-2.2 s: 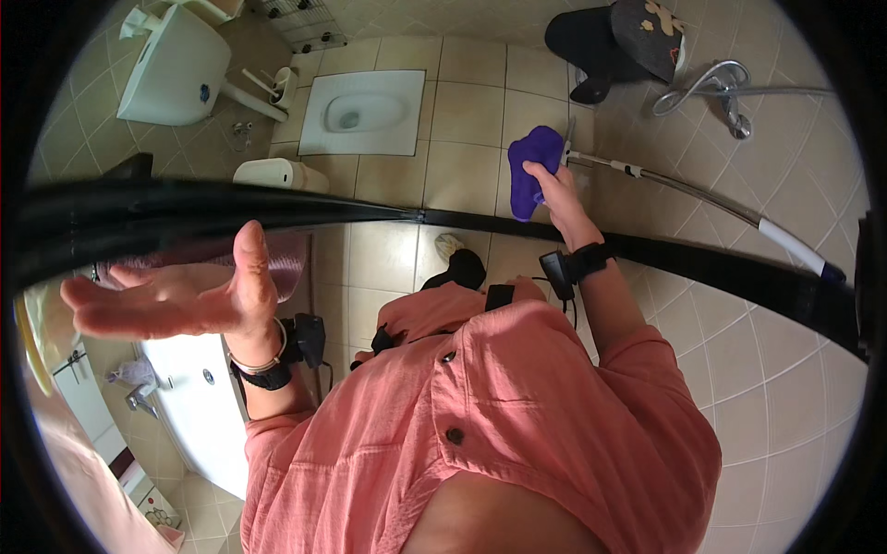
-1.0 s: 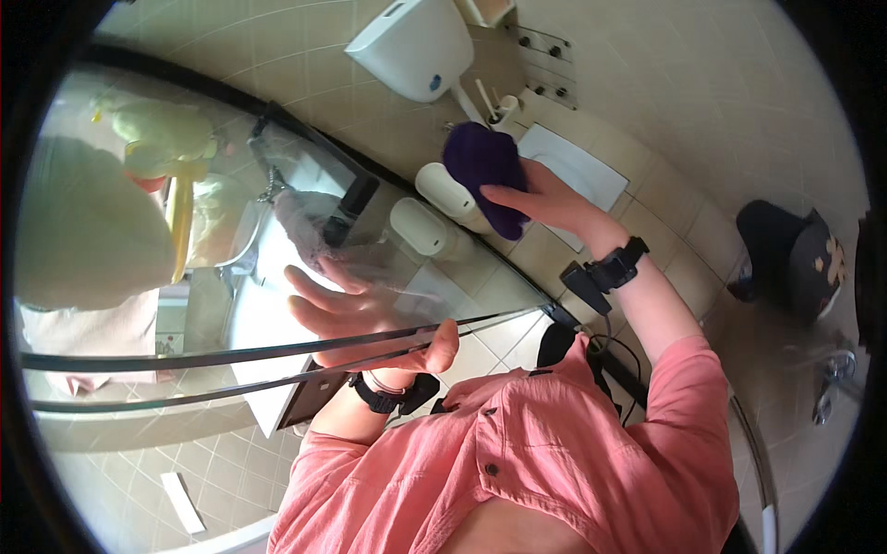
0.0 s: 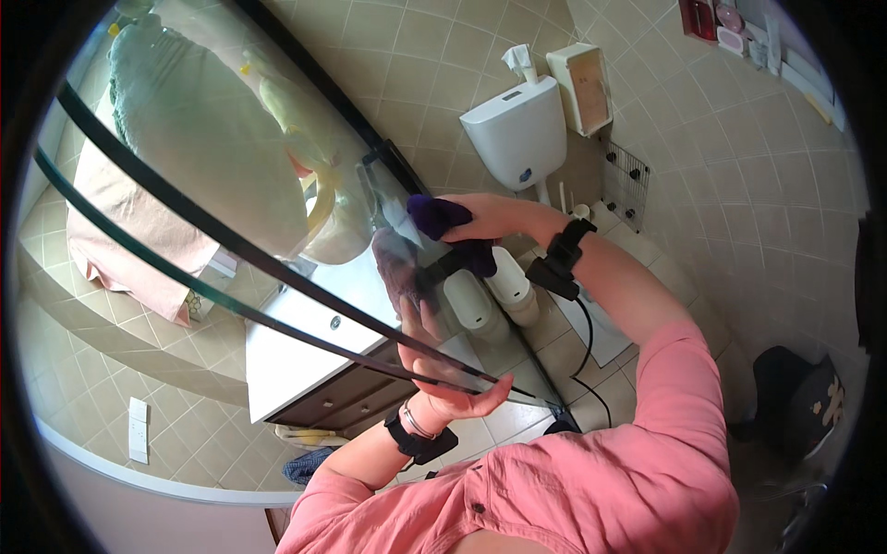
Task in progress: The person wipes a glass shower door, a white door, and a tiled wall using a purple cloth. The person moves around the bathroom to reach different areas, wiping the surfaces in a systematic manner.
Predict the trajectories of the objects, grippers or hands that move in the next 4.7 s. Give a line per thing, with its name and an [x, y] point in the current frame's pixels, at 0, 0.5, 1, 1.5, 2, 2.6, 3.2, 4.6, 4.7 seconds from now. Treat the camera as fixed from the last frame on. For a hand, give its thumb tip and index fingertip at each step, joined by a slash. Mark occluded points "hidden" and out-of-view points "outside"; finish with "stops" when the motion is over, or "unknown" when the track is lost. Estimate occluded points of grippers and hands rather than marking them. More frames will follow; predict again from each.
purple cloth: [443, 222] [415, 181] [436, 215] [467, 258] [546, 307] [533, 337] [417, 314] [460, 356] [472, 374]
left hand: [507, 381]/[427, 339] [507, 384]/[404, 375] [505, 383]/[412, 373] [511, 379]/[421, 353] [510, 365]/[431, 351] [506, 428]/[474, 392] [409, 450]/[409, 434] [393, 453]/[396, 440] [395, 453]/[398, 441]
right hand: [443, 240]/[433, 218] [415, 192]/[404, 173] [441, 222]/[422, 200] [490, 290]/[468, 238] [533, 332]/[541, 278] [523, 363]/[542, 317] [433, 322]/[415, 293] [480, 349]/[469, 323] [493, 374]/[485, 351]

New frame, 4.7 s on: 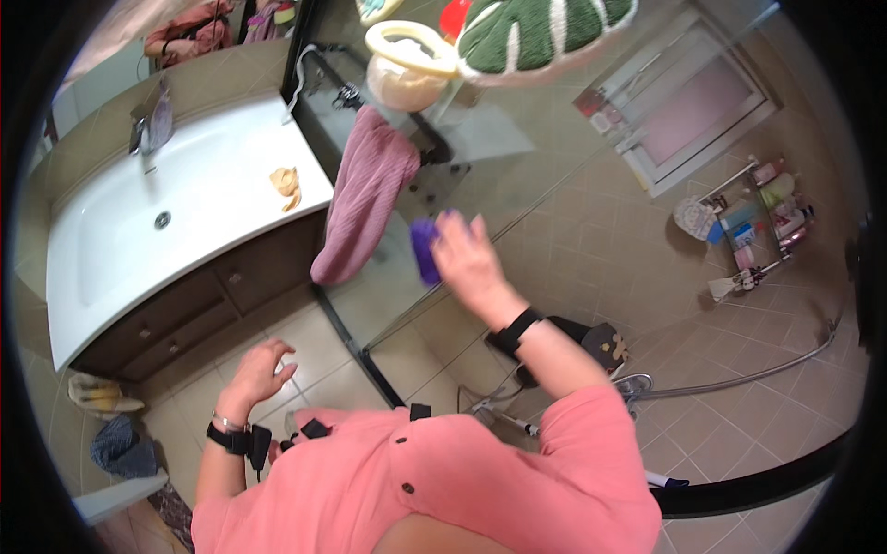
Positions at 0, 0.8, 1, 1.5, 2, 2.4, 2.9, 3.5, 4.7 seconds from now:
purple cloth: [427, 249] [582, 116] [552, 160] outside [630, 65] [582, 86] [421, 295] [463, 267] [511, 196]
left hand: [291, 369]/[289, 354] [295, 361]/[291, 345] [304, 352]/[301, 331] [301, 352]/[298, 336] [298, 350]/[294, 335] [294, 358]/[291, 343] [249, 373]/[243, 358] [270, 389]/[263, 375] [281, 410]/[272, 394]
right hand: [452, 247]/[449, 228] [608, 122]/[600, 96] [581, 161]/[568, 139] unknown

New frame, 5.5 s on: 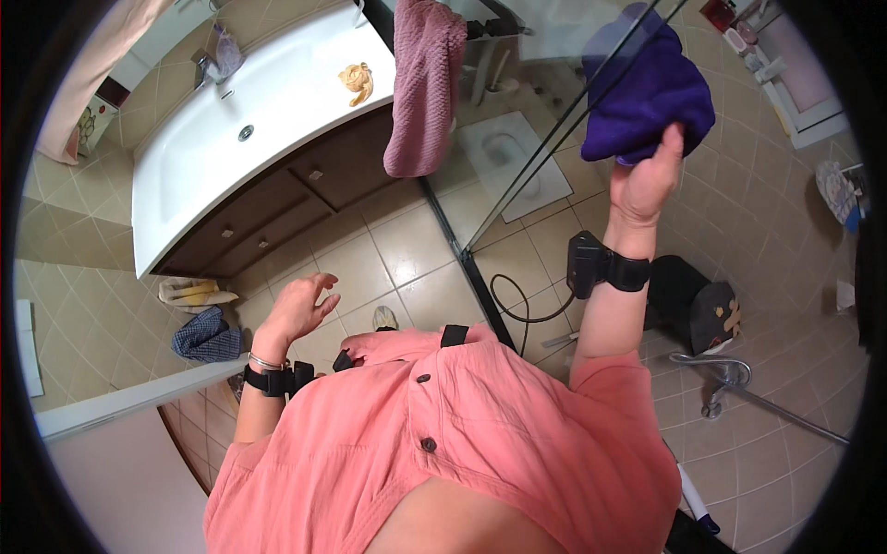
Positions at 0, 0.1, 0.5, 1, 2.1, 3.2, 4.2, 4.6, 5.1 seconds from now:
purple cloth: [651, 101] [612, 113] [484, 240] [468, 155] [472, 233] [465, 207] [196, 342] [82, 385] [58, 419]
left hand: [335, 298]/[332, 283] [335, 298]/[332, 282] [329, 301]/[326, 286] [317, 311]/[315, 298] [309, 329]/[306, 321] [313, 409]/[305, 402] [205, 419]/[204, 417] [153, 425]/[150, 424] [87, 445]/[80, 442]
right hand: [658, 122]/[635, 96] [620, 130]/[599, 113] [494, 222]/[494, 227] [485, 146]/[460, 141] [479, 218]/[477, 220] [477, 203]/[471, 204] [185, 330]/[193, 333] [94, 386]/[82, 377] [68, 414]/[58, 428]

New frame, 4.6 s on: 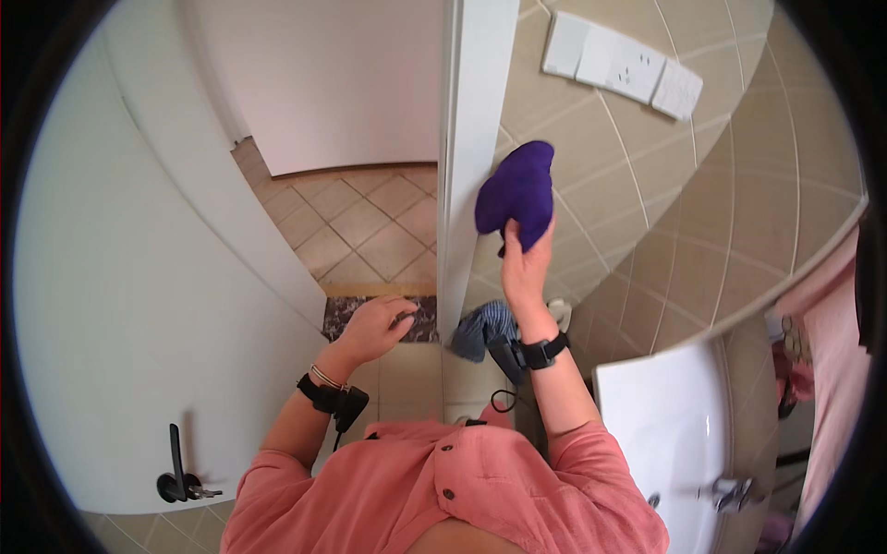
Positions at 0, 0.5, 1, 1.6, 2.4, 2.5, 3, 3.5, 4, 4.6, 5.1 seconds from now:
purple cloth: [517, 193] [485, 78] hidden outside outside outside outside hidden outside outside outside
left hand: [409, 320]/[413, 306] [419, 143]/[428, 127] [523, 75]/[483, 1] [529, 76]/[490, 1] [530, 81]/[494, 8] [530, 80]/[493, 7] [530, 77]/[491, 6] [528, 76]/[489, 3] [526, 72]/[487, 4] [521, 61]/[485, 3] [481, 47]/outside
right hand: [506, 226]/[530, 200] [485, 109]/[470, 69] unknown

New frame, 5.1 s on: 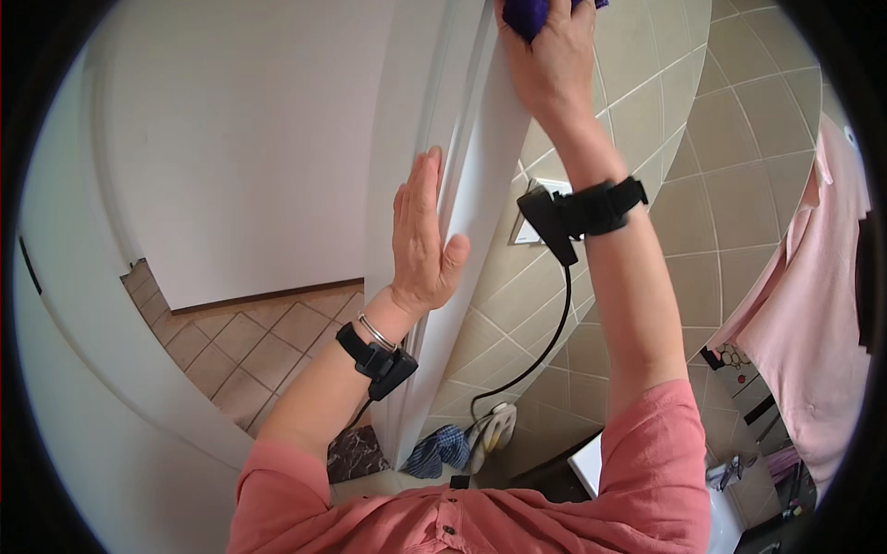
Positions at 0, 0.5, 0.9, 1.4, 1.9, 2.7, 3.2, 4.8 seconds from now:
purple cloth: [535, 14] [449, 280] [457, 127] [409, 392] [385, 337] [428, 271] [428, 285] [415, 349]
left hand: [464, 239]/[430, 158] [407, 246]/[403, 172] [404, 266]/[391, 210] [376, 344]/[360, 311] [393, 343]/[380, 311] [420, 299]/[418, 254] [428, 307]/[440, 262] [414, 376]/[420, 332]
right hand: [505, 28]/outside [427, 291]/[425, 276] [457, 160]/[455, 127] [419, 404]/[407, 390] [439, 362]/[442, 312] [457, 305]/[476, 230] [472, 313]/[491, 235] [487, 306]/[499, 227]

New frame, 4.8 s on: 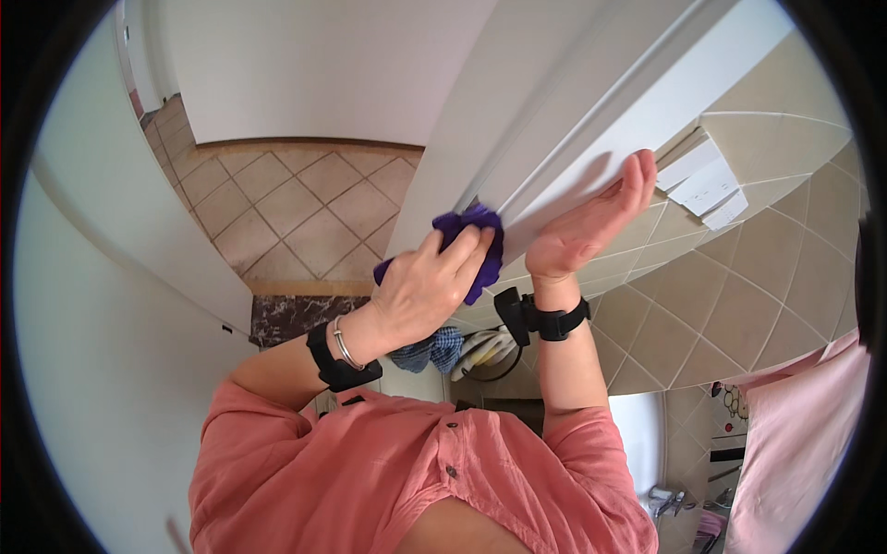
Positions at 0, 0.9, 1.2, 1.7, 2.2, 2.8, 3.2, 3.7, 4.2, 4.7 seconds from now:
purple cloth: [468, 247] [434, 274] [414, 305] [439, 317] [420, 322] [449, 309] [409, 336] [430, 321] [485, 278] [597, 138]
left hand: [454, 277]/[483, 230] [428, 286]/[429, 256] [412, 310]/[408, 287] [438, 308]/[430, 299] [421, 324]/[421, 307] [448, 304]/[445, 290] [406, 326]/[404, 321] [429, 311]/[423, 313] [484, 252]/[475, 249] [603, 104]/[593, 83]
right hand: [601, 244]/[638, 153] [603, 220]/[631, 139] [600, 215]/[634, 140] [595, 213]/[630, 136] [590, 212]/[624, 138] [599, 205]/[612, 140] [586, 212]/[617, 146] [579, 207]/[600, 144] [578, 222]/[587, 143] [569, 219]/[605, 147]

